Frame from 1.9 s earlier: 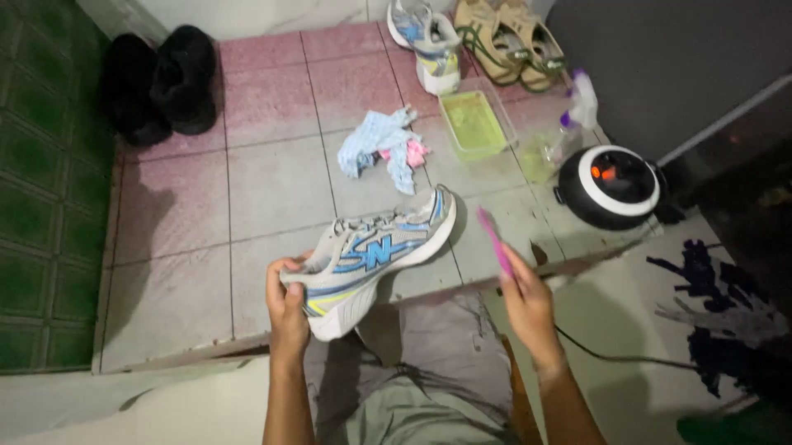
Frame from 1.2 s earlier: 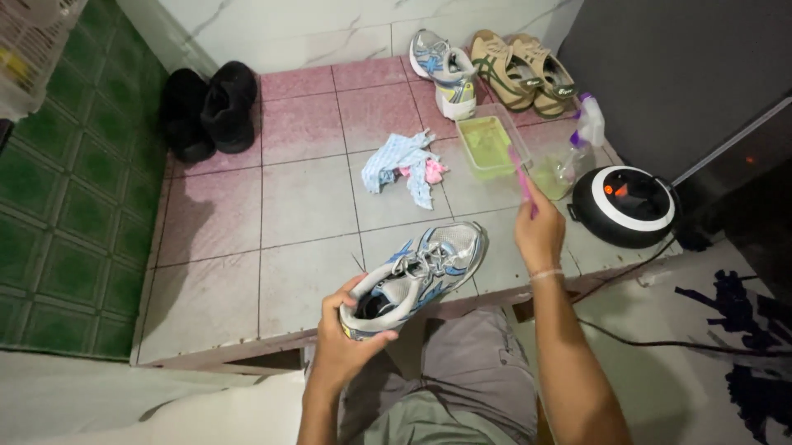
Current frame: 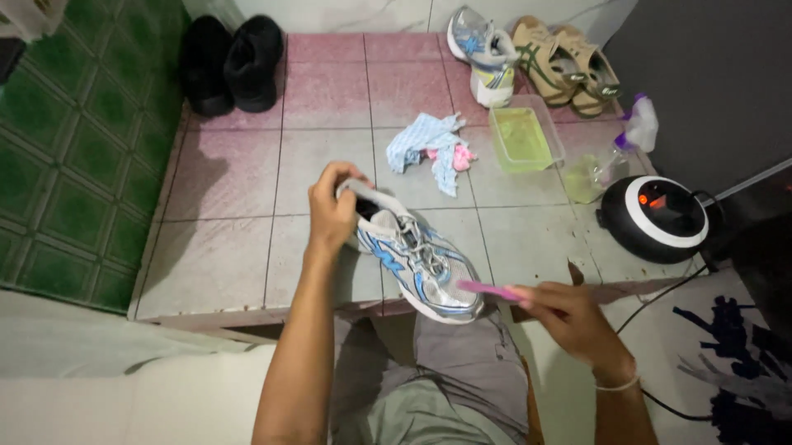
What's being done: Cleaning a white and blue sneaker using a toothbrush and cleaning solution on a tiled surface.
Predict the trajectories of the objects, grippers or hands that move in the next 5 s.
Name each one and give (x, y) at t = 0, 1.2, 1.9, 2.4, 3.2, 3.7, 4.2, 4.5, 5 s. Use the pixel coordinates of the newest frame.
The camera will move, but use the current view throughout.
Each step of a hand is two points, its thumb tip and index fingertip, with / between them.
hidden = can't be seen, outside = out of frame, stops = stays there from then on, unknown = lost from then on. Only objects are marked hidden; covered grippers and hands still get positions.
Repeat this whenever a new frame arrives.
white and blue sneaker: (411, 257) (408, 258) (405, 258) (407, 258) (407, 256) (408, 257) (398, 266) (390, 275) (389, 275)
pink toothbrush: (493, 290) (482, 271) (486, 278) (494, 284) (476, 289) (510, 201) (539, 157) (427, 246) (394, 209)
left hand: (347, 196)/(357, 178) (350, 219)/(348, 186) (348, 220)/(344, 187) (348, 219)/(346, 187) (349, 217)/(346, 186) (349, 220)/(342, 184) (335, 225)/(330, 194) (355, 210)/(356, 183) (354, 220)/(359, 183)
right hand: (522, 307)/(507, 280) (517, 291)/(501, 272) (521, 296)/(501, 277) (533, 298)/(506, 280) (512, 300)/(482, 289) (518, 233)/(512, 206) (536, 185)/(540, 160) (453, 257)/(434, 249) (426, 222)/(408, 206)

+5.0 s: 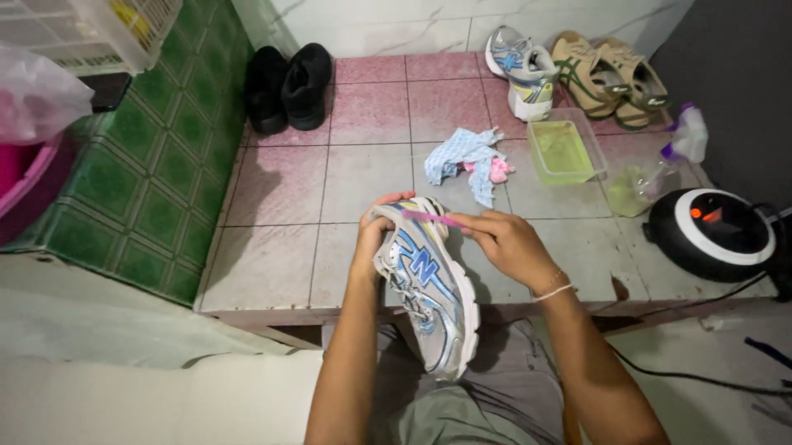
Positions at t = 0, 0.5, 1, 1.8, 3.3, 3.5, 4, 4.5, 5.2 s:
white and blue sneaker: (428, 284) (433, 284) (437, 286) (432, 285) (423, 286) (420, 287) (417, 289) (432, 291) (446, 287)
pink toothbrush: (436, 219) (442, 233) (477, 280) (429, 231) (482, 246) (601, 170) (597, 169) (466, 250) (462, 225)
left hand: (396, 229)/(402, 194) (401, 217)/(402, 194) (403, 216)/(404, 198) (403, 211)/(400, 196) (400, 216)/(399, 197) (395, 220)/(394, 199) (394, 222)/(392, 203) (397, 214)/(398, 197) (408, 210)/(410, 192)
right hand: (467, 232)/(449, 216) (469, 248)/(453, 231) (516, 308)/(495, 278) (460, 256)/(445, 239) (517, 263)/(495, 248) (607, 203)/(594, 177) (606, 194)/(588, 169) (500, 263)/(478, 251) (501, 236)/(474, 223)

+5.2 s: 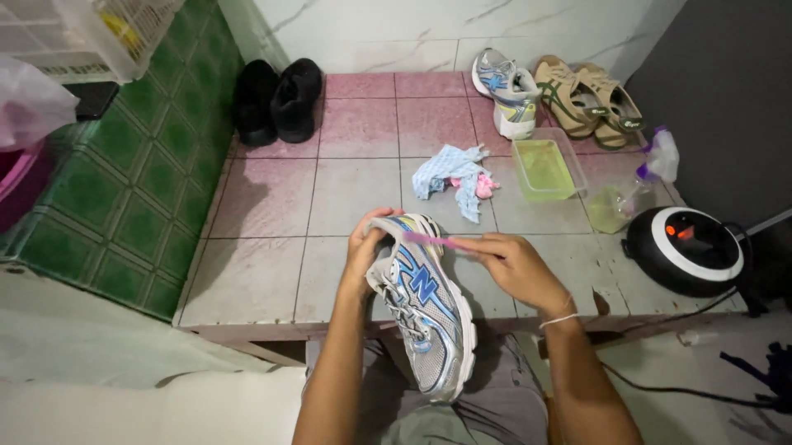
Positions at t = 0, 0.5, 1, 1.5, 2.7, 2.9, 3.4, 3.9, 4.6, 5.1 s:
white and blue sneaker: (424, 303) (426, 303) (440, 303) (457, 310) (424, 312) (423, 311) (419, 312) (419, 311) (417, 315) (417, 319)
pink toothbrush: (438, 242) (469, 261) (571, 187) (497, 306) (476, 331) (462, 301) (445, 282) (445, 281) (482, 297) (564, 200)
left hand: (388, 227)/(390, 209) (390, 227)/(392, 209) (408, 230)/(394, 214) (467, 251)/(442, 257) (382, 250)/(392, 234) (377, 245)/(396, 248) (367, 248)/(388, 253) (370, 248)/(385, 264) (371, 251)/(383, 265) (370, 249)/(382, 273)
right hand: (475, 254)/(449, 241) (489, 269)/(473, 258) (584, 211)/(575, 190) (517, 317)/(505, 309) (500, 341)/(474, 328) (500, 322)/(476, 296) (478, 303)/(460, 276) (484, 299)/(459, 275) (498, 309)/(480, 292) (571, 218)/(567, 200)

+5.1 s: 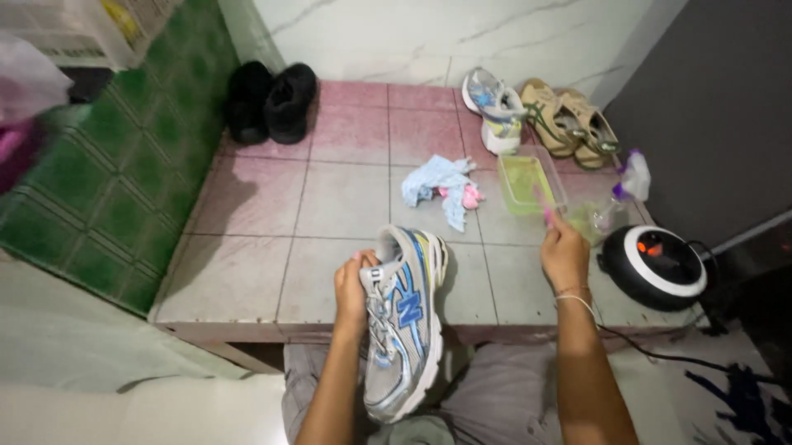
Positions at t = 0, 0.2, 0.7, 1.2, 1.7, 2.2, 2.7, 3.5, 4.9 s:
pink toothbrush: (547, 211) (542, 208) (440, 301) (426, 304) (435, 299) (441, 310) (441, 300) (434, 329) (443, 326)
right hand: (553, 228)/(550, 211) (547, 225)/(545, 211) (459, 314)/(445, 292) (455, 318)/(436, 295) (461, 317)/(448, 292) (476, 329)/(458, 305) (474, 322)/(458, 294) (459, 335)/(435, 323) (464, 339)/(449, 317)

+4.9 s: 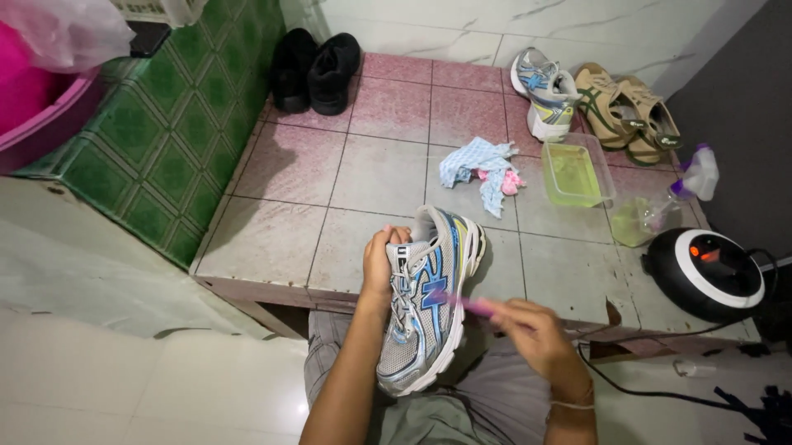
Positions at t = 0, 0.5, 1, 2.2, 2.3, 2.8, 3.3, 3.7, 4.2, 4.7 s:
white and blue sneaker: (428, 299) (425, 294) (422, 273) (473, 258) (473, 258) (430, 275) (444, 258) (433, 252) stops
pink toothbrush: (473, 307) (496, 297) (602, 198) (607, 189) (599, 187) (524, 221) (514, 237) (484, 249) (475, 239) (478, 239)
left hand: (390, 226)/(401, 246) (385, 224)/(390, 244) (421, 197)/(418, 219) outside (644, 441)/(633, 432) (456, 231)/(446, 212) (469, 202)/(461, 208) (441, 184)/(446, 196) (437, 185)/(444, 201) (439, 187)/(442, 207)
right hand: (494, 322)/(480, 299) (515, 316)/(499, 296) (599, 224)/(604, 203) (606, 207)/(605, 186) (600, 213)/(601, 188) (532, 251)/(533, 226) (528, 258)/(525, 236) (497, 265)/(491, 252) (486, 252)/(481, 240) (493, 257)/(486, 240)

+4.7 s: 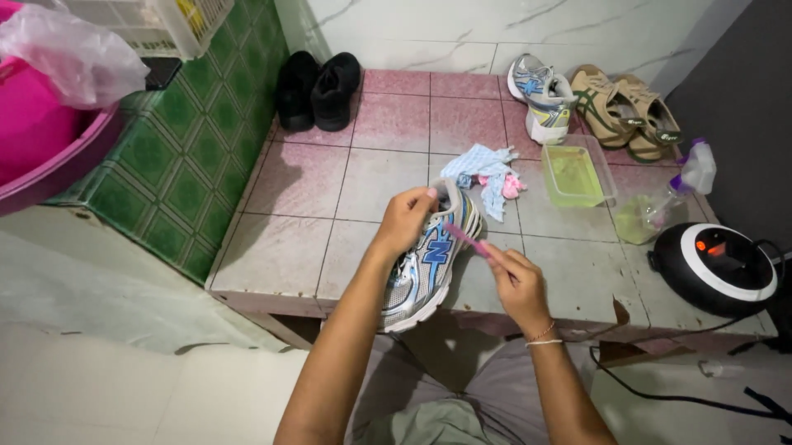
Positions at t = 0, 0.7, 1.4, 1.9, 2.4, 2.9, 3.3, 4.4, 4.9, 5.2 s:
pink toothbrush: (473, 244) (473, 256) (475, 256) (472, 253) (472, 258) (469, 258) (470, 263) (465, 278) stops
right hand: (489, 261)/(480, 244) (480, 268)/(472, 260) (486, 270)/(478, 255) (483, 265)/(477, 249) (484, 271)/(476, 259) (483, 269)/(476, 258) (480, 272)/(474, 260) (479, 288)/(469, 277) stops

